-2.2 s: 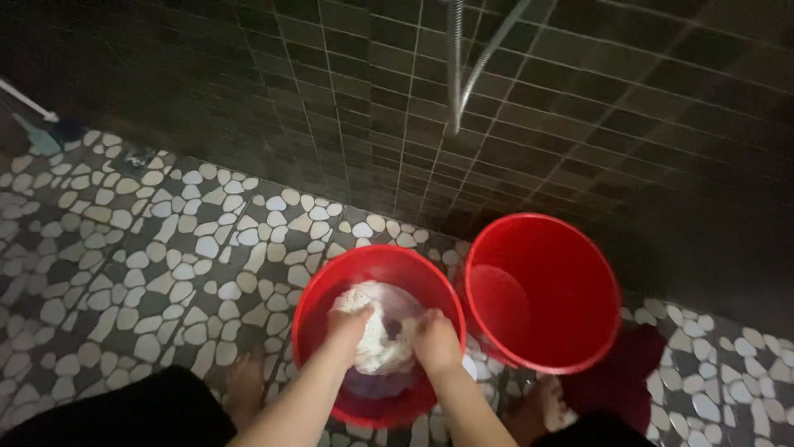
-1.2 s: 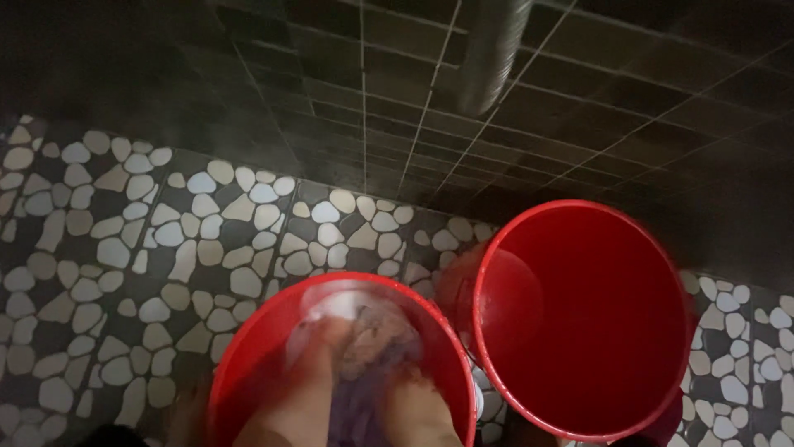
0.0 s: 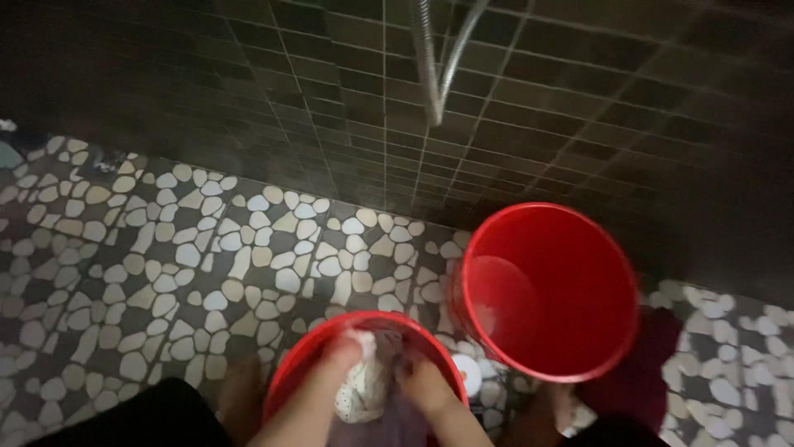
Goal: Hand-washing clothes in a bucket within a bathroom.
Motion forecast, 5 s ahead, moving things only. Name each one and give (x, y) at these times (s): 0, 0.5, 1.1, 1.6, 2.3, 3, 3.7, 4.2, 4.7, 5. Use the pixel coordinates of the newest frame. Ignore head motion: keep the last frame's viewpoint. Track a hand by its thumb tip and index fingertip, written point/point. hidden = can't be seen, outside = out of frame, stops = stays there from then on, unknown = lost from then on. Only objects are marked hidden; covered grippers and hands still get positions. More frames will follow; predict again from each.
cream polka-dot garment: (363, 385) (385, 344) (376, 353) (369, 359) (358, 355) (374, 379) (357, 378) (327, 374) (325, 378) (359, 372)
left hand: (379, 342)/(390, 335) (369, 355)/(387, 341) (364, 324)/(384, 321) (369, 319)/(383, 317) (316, 324)/(373, 322) (366, 331)/(403, 350) (328, 332)/(371, 323) (339, 330)/(362, 322) (360, 353)/(376, 353) (381, 341)/(386, 344)
right hand: (398, 364)/(401, 352) (390, 332)/(398, 315) (406, 321)/(378, 314) (359, 358)/(361, 343) (316, 388)/(327, 364) (410, 291)/(403, 297) (301, 445)/(316, 421) (320, 396)/(340, 340) (335, 381)/(351, 358) (381, 328)/(385, 320)

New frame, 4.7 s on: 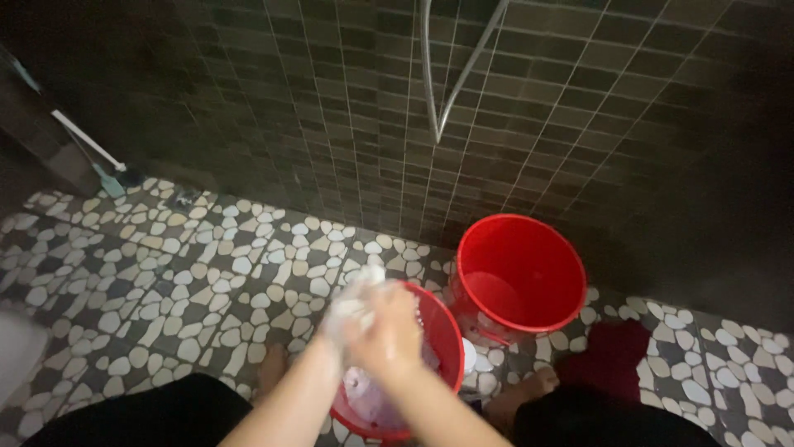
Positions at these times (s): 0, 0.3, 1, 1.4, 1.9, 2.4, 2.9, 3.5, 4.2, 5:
cream polka-dot garment: (357, 304) (379, 315) (391, 282) (380, 270) (377, 280) (389, 277) (398, 264) (393, 244) (394, 290) (404, 264)
left hand: (383, 284)/(393, 286) (396, 287)/(399, 293) (378, 262)/(366, 267) (374, 249)/(383, 254) (379, 250)/(395, 253) (373, 250)/(397, 249) (294, 207)/(315, 208) (276, 170)/(289, 176) (399, 261)/(376, 197) (340, 220)/(342, 205)
right hand: (364, 311)/(374, 300) (396, 287)/(400, 285) (407, 260)/(406, 266) (376, 270)/(390, 249) (374, 287)/(384, 273) (386, 272)/(402, 262) (518, 240)/(532, 252) (586, 221)/(600, 231) (402, 228)/(412, 224) (493, 202)/(501, 215)

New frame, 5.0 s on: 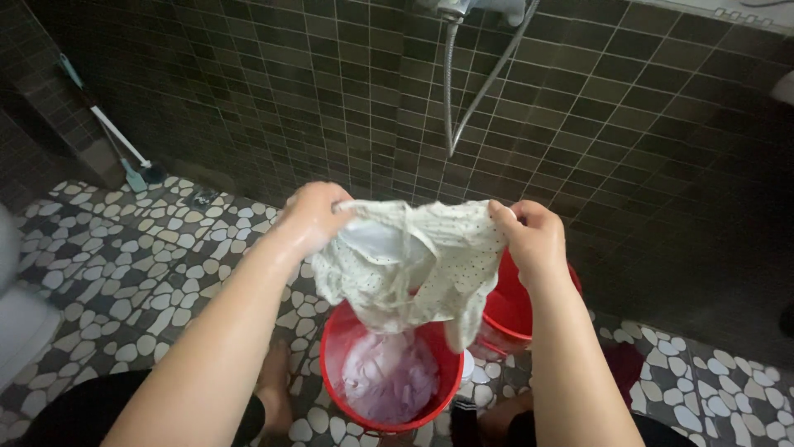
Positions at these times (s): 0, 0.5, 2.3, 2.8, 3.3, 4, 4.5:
cream polka-dot garment: (409, 261) (396, 250) hidden hidden (395, 302) (407, 253) (393, 210)
left hand: (355, 217)/(357, 205) (357, 203)/(391, 202) unknown
right hand: (492, 209)/(498, 222) (406, 269)/(397, 254) (488, 47)/outside outside outside (407, 199)/(397, 199) (403, 175)/(401, 179)

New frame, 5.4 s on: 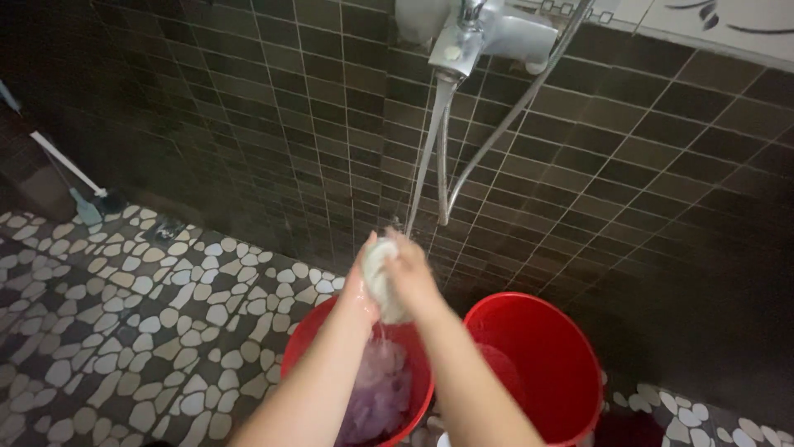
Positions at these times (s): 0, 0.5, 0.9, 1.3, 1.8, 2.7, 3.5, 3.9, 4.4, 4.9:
cream polka-dot garment: (385, 281) (380, 262) (393, 252) (480, 311) (488, 377) (374, 348) stops
plain white garment: hidden hidden hidden hidden hidden hidden hidden hidden (325, 446) (348, 436)
red plastic bucket: (360, 375) (360, 375) (360, 375) (360, 375) (360, 374) outside outside outside outside outside
red plastic bucket: (531, 370) (531, 370) (531, 370) (531, 370) (531, 370) (386, 322) (374, 316) stops
left hand: (367, 235)/(401, 240) (392, 250)/(406, 260) (404, 247)/(415, 256) (422, 279)/(429, 281) (368, 316)/(378, 292) (329, 420)/(330, 376) outside outside (345, 437)/(349, 413) (361, 424)/(363, 421)
right hand: (386, 260)/(389, 239) (369, 261)/(378, 263) (382, 250)/(394, 249) (504, 291)/(492, 290) (462, 377)/(455, 368) (414, 386)/(394, 368) (408, 432)/(407, 410) (411, 431)/(416, 405) outside/(423, 419) (390, 410)/(400, 389)

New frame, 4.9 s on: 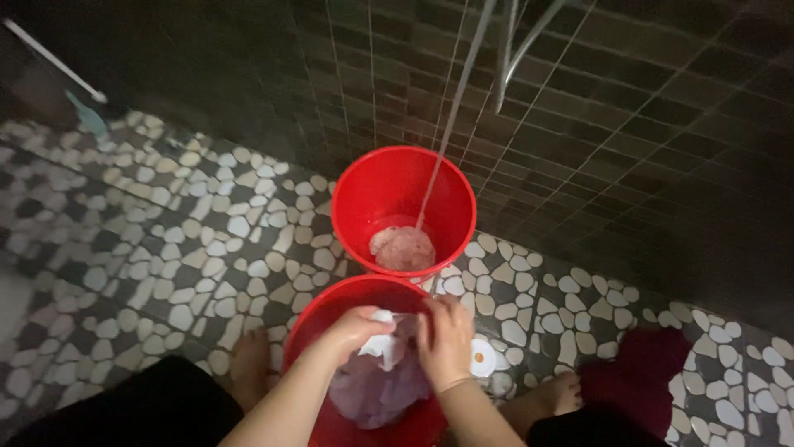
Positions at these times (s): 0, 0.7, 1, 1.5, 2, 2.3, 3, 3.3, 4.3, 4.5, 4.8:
plain white garment: (380, 338) (397, 331) (388, 326) (401, 350) (380, 323) (388, 319) (393, 329) (398, 347) (382, 324) (386, 357) (371, 338)
left hand: (392, 327)/(394, 325) (333, 323)/(380, 308) (375, 303)/(406, 306) (364, 295)/(385, 290) (375, 296)/(395, 300) (377, 287)/(398, 284) (346, 278)/(383, 273) (370, 293)/(395, 296) (347, 308)/(377, 302) (360, 306)/(386, 303) (361, 306)/(392, 306)
right hand: (424, 316)/(436, 296) (321, 362)/(346, 334) (310, 378)/(322, 353) (375, 312)/(380, 296) (367, 325)/(380, 318) (392, 318)/(396, 305) (434, 304)/(417, 277) (310, 378)/(322, 365) (423, 309)/(396, 296) (299, 402)/(304, 395) (383, 333)/(392, 310)

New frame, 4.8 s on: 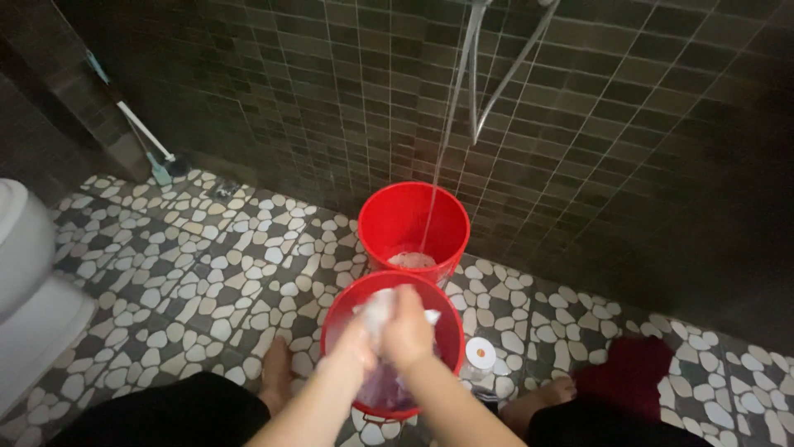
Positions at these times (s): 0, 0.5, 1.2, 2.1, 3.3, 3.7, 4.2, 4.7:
plain white garment: (380, 315) (397, 327) (388, 327) (398, 281) (392, 257) (394, 257) (394, 268) (427, 281)
left hand: (372, 293)/(395, 294) (388, 304)/(402, 300) (374, 299)/(398, 304) (351, 272)/(349, 265) (354, 182)/(376, 190) (384, 179)/(403, 179) (367, 190)/(382, 187) (399, 260)/(389, 239)
right hand: (389, 306)/(395, 291) (420, 302)/(397, 301) (311, 385)/(319, 364) (487, 247)/(471, 253) (536, 227)/(511, 223) (467, 250)/(463, 251) (422, 284)/(419, 279) (482, 224)/(430, 218)

